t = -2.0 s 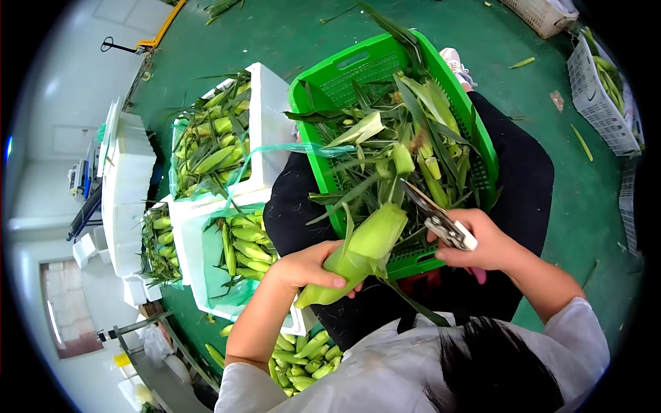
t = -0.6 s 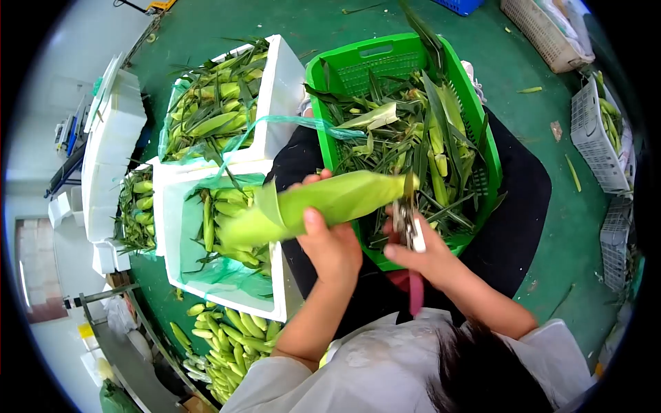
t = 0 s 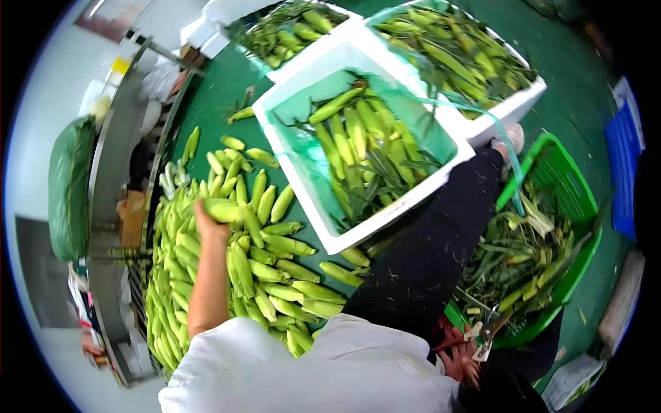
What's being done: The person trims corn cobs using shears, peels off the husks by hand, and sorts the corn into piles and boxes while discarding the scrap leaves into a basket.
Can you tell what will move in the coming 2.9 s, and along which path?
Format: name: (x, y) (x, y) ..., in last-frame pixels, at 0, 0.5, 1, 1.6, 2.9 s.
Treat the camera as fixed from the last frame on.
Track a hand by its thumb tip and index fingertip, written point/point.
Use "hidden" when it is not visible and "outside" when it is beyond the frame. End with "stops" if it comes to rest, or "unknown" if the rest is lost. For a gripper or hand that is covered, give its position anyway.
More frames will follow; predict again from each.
pruning shears with pink handles: (481, 332) (492, 323) (520, 314) (555, 333) (517, 295)
green corn cob: hidden (353, 124) (352, 125) (555, 279) (528, 241)
left hand: (197, 199)/(212, 197) (362, 129)/(354, 117) (344, 130)/(342, 128) (540, 316)/(552, 262) (527, 228)/(525, 212)
right hand: (467, 336)/(463, 325) (496, 320)/(492, 313) (513, 325)/(509, 309) (540, 348)/(560, 309) (502, 297)/(517, 283)

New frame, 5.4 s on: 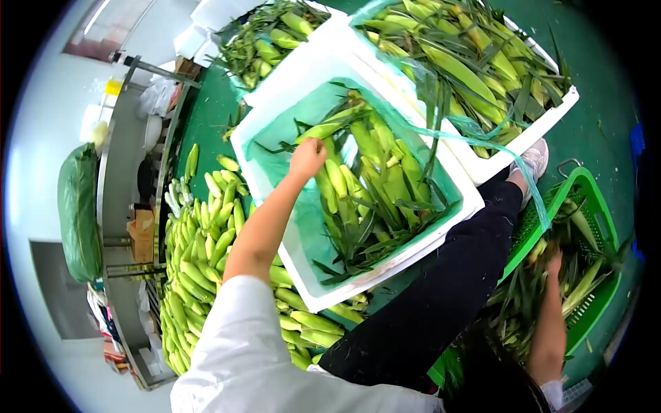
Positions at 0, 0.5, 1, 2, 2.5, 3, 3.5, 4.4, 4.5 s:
pruning shears with pink handles: hidden (561, 359) outside outside outside (525, 404) (445, 385) hidden hidden
green corn cob: (330, 165) (355, 149) (398, 348) (539, 385) (511, 353) (481, 381) (185, 287) hidden hidden
green corn cob: hidden hidden hidden hidden hidden hidden (311, 193) (340, 173) (339, 185)
left hand: (323, 152)/(319, 149) (357, 143)/(351, 152) (377, 335)/(433, 342) (547, 396)/(560, 355) (517, 337)/(526, 327) (504, 361)/(531, 364) (164, 288)/(173, 276) (342, 164)/(343, 172) (338, 177)/(344, 181)
right hand: (543, 252)/(545, 247) (556, 344)/(575, 326) outside/(496, 388) outside/(469, 411) outside (511, 404)/(527, 390) (445, 391)/(443, 378) (464, 387)/(471, 371) (465, 389)/(476, 369)

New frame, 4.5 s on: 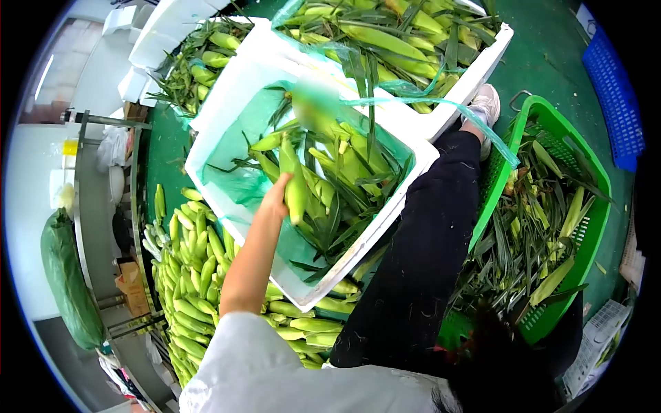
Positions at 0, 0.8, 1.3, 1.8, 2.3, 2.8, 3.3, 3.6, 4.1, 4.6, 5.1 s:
pruning shears with pink handles: hidden (542, 367) (541, 379) (527, 338) (535, 346) (492, 347) (489, 363) (496, 362) (515, 356) (528, 328) (550, 354)
green corn cob: (292, 181) (522, 364) (568, 343) (546, 332) (509, 301) (195, 310) hidden hidden hidden hidden hidden
green corn cob: hidden hidden hidden hidden hidden (315, 191) (315, 191) (321, 184) (411, 184) (502, 300) (552, 305)
left hand: (292, 175)/(299, 178) (495, 372)/(511, 324) (563, 330)/(552, 301) (534, 309)/(535, 281) (529, 314)/(524, 275) (177, 302)/(190, 289) (291, 155)/(280, 159) (313, 163)/(309, 167) (411, 250)/(389, 171) (502, 335)/(510, 287) (548, 356)/(571, 350)
right hand: (484, 347)/(488, 324) (526, 385)/(530, 367) (525, 397)/(528, 372) (508, 350)/(522, 329) (512, 360)/(528, 332) (502, 347)/(496, 337) (466, 382)/(471, 358) (475, 380)/(476, 362) (491, 367)/(521, 327) (513, 341)/(522, 327) (531, 368)/(551, 337)

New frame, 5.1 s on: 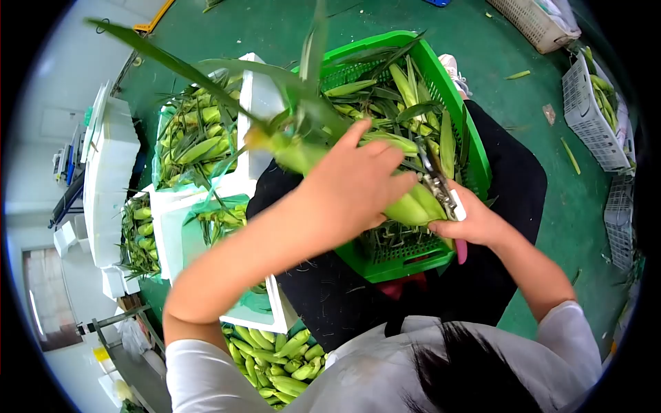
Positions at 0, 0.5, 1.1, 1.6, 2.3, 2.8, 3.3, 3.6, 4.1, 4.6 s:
pruning shears with pink handles: (446, 196) (445, 208) (419, 207) (408, 214) (415, 247) (395, 281) (386, 266) (411, 263) (423, 204) (472, 147)
green corn cob: (356, 178) (383, 175) (328, 198) (344, 238) (364, 231) (226, 375) hidden hidden hidden hidden
green corn cob: hidden hidden hidden hidden hidden (260, 264) (260, 264) (259, 262) (228, 138) (311, 69)
left hand: (382, 209)/(402, 177) (309, 165)/(351, 150) (345, 224)/(311, 182) (351, 274)/(339, 215) (369, 258)/(360, 214) (211, 381)/(215, 369) (258, 260)/(261, 267) (267, 256)/(265, 267) (246, 190)/(257, 149) (314, 89)/(337, 65)
right hand: (431, 228)/(426, 187) (426, 237)/(424, 205) (408, 235)/(412, 186) (398, 246)/(389, 216) (403, 274)/(391, 254) (392, 293)/(384, 273) (386, 264)/(387, 258) (416, 256)/(409, 259) (405, 230)/(405, 192) (485, 153)/(485, 126)

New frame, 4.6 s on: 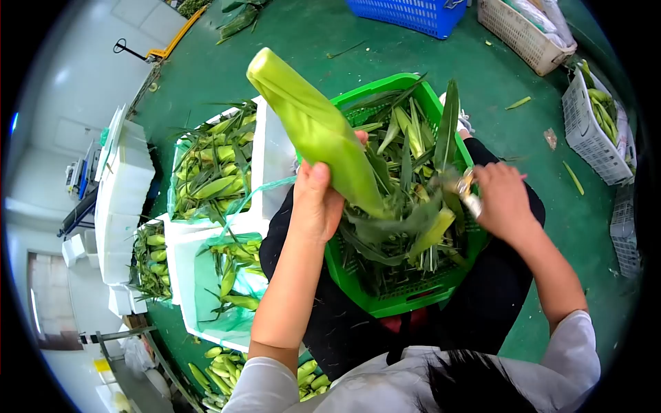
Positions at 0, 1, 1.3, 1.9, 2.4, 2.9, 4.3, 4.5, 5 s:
pruning shears with pink handles: (467, 192) (442, 203) (434, 160) (396, 257) (406, 281) (430, 251) (391, 245) (390, 247) (421, 251)
green corn cob: (318, 134) (374, 249) (340, 214) (303, 244) (328, 228) (355, 236) (338, 285) (335, 284) (353, 280)
left hand: (320, 161)/(341, 129) (390, 269)/(374, 231) (330, 221)/(348, 197) (331, 241)/(304, 217) (304, 234)/(321, 211) (328, 234)/(357, 223) (295, 285)/(306, 309) (291, 287)/(299, 310) (306, 279)/(325, 282)
right hand: (480, 197)/(479, 172) (429, 224)/(433, 219) (421, 180)/(423, 159) (380, 279)/(375, 253) (391, 306)/(389, 269) (402, 266)/(402, 249) (386, 256)/(371, 240) (394, 255)/(380, 237) (405, 264)/(395, 239)

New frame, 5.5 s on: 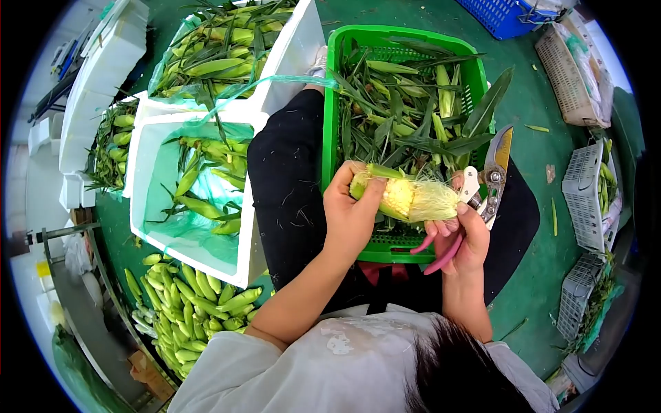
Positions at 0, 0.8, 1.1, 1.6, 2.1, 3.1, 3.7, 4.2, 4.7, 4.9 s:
pruning shears with pink handles: (481, 192) (296, 282) (311, 251) (402, 252) (409, 214) (440, 236) (456, 233) (434, 218) (436, 209) hidden
green corn cob: (403, 196) (237, 204) (162, 343) hidden hidden hidden hidden hidden hidden hidden
green corn cob: (198, 208) (198, 208) (198, 208) (221, 231) (162, 189) (447, 204) (437, 161) (417, 164) (370, 174) (342, 226)
left hand: (381, 179)/(377, 167) (240, 229)/(284, 218) (167, 338)/(174, 339) (242, 220)/(242, 220) (157, 165)/(177, 156) (399, 215)/(394, 199) (392, 132)/(386, 121) (328, 138)/(349, 137) (332, 133)/(363, 130) (310, 156)/(354, 142)
right hand: (460, 201)/(453, 179) (293, 283)/(277, 261) (304, 270)/(294, 236) (395, 264)/(387, 259) (378, 245)/(380, 208) (431, 263)/(423, 244) (441, 256)/(431, 240) (414, 230)/(419, 215) (424, 231)/(417, 193) (424, 205)/(412, 190)

